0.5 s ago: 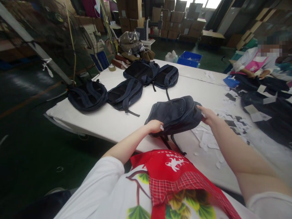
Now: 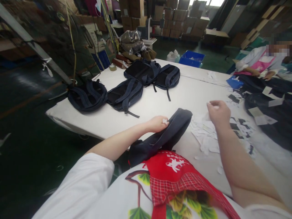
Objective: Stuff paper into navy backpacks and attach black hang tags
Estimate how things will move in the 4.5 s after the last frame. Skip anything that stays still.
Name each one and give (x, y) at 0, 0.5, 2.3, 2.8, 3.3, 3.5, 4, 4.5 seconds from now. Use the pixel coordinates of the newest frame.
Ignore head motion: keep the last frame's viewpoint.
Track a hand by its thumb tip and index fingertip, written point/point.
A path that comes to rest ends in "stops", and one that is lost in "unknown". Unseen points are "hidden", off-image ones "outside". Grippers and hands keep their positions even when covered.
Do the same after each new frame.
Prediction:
navy backpack: (163, 138) (166, 135) (174, 136) (184, 137) (187, 138) (185, 133) (196, 141) (189, 143)
wad of white paper: (165, 122) hidden (170, 117) (184, 122) (180, 118) (187, 117) (190, 126) (192, 133)
left hand: (168, 122)/(164, 125) (174, 125)/(172, 128) (182, 119)/(172, 123) (201, 127)/(185, 130) (192, 121)/(185, 125) (198, 122)/(193, 125) (200, 126)/(196, 129) (200, 136)/(192, 139)
right hand: (203, 106)/(203, 107) (163, 140)/(165, 140) unknown

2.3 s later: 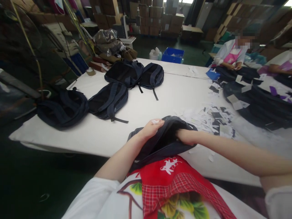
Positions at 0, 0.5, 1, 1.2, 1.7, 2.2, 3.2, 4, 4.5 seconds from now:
navy backpack: (162, 141) (171, 142) (175, 141) (173, 136) (185, 140) (180, 143) (168, 143) (154, 145) (154, 145)
wad of white paper: (155, 122) (169, 126) (166, 121) (173, 118) (177, 126) (181, 132) (176, 145) (166, 153) (159, 145)
left hand: (167, 122)/(158, 128) (185, 130)/(172, 134) (177, 123)/(172, 127) (184, 122)/(180, 126) (187, 125)/(184, 128) (188, 134)/(182, 137) (182, 154)/(181, 150) (172, 148)/(164, 151) (167, 143)/(157, 147)

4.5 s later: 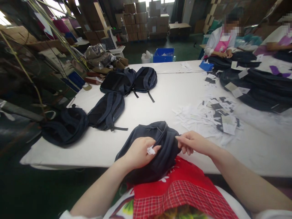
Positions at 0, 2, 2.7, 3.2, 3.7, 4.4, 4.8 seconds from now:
navy backpack: (147, 151) (177, 116) (162, 134) (147, 141) (141, 141) (138, 146) (135, 149)
black hang tag with white card: hidden (222, 125) (199, 124) (182, 130) (171, 124) (183, 138) (187, 140)
wad of white paper: (151, 150) (184, 121) (174, 129) (160, 132) (148, 131) (159, 134) (154, 137)
left hand: (159, 147)/(149, 153) (195, 123)/(193, 131) (191, 132)/(187, 121) (177, 134)/(176, 135) (163, 129)/(162, 131) (174, 139)/(172, 140) (169, 139)/(168, 144)
right hand: (175, 135)/(180, 146) (226, 124)/(228, 123) (211, 135)/(203, 133) (181, 129)/(182, 119) (176, 147)/(169, 134) (181, 140)/(182, 141) (182, 136)/(183, 136)

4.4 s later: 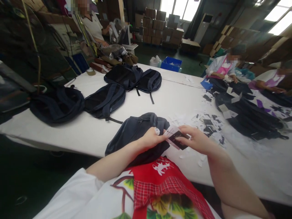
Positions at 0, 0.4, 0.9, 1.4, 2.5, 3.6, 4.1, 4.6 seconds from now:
black hang tag with white card: (178, 138) (181, 140) (188, 140) (189, 133) (186, 142) (188, 153) (178, 147) (173, 137)
wad of white paper: (157, 131) (153, 131) (153, 130) (153, 130) (141, 133) (149, 134) (140, 132) (148, 130)
left hand: (170, 137)/(168, 138) (167, 135)/(164, 140) (166, 133)/(168, 133) (167, 134)/(169, 131) (154, 135)/(153, 137) (156, 139)/(152, 140) (148, 127)/(153, 128) (162, 144)/(164, 116)
right hand: (177, 139)/(176, 140) (178, 136)/(178, 137) (186, 135)/(184, 135) (188, 129)/(188, 129) (182, 138)/(181, 135) (184, 148)/(181, 149) (177, 141)/(172, 141) (171, 134)/(170, 133)

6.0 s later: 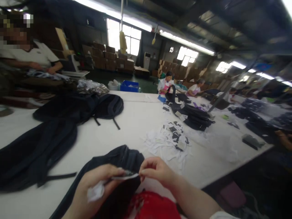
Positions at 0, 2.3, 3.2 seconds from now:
wad of white paper: (96, 192) (114, 172) (121, 185)
left hand: (119, 178)/(123, 173) (123, 164)/(120, 159) (130, 185)/(130, 177)
right hand: (142, 176)/(142, 177) (149, 148)/(149, 149) (128, 173)/(130, 178)

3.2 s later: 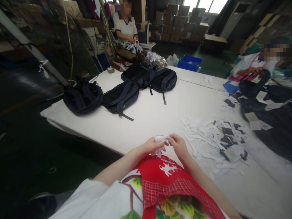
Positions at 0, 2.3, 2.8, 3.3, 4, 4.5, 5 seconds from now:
navy backpack: (120, 97) (118, 93) (119, 99) (137, 130) (144, 133) (166, 138) (166, 149)
wad of white paper: (160, 141) (118, 99) (120, 118) (124, 147) (160, 141) (169, 159) (161, 146)
small piece of white paper: (166, 138) hidden hidden (172, 155) (193, 178) (191, 168) (188, 156)
left hand: (167, 145)/(167, 141) (121, 100)/(116, 98) (132, 113)/(134, 112) (124, 151)/(126, 148) (163, 146)/(160, 147) (172, 158)/(169, 157) (151, 128)/(150, 116)

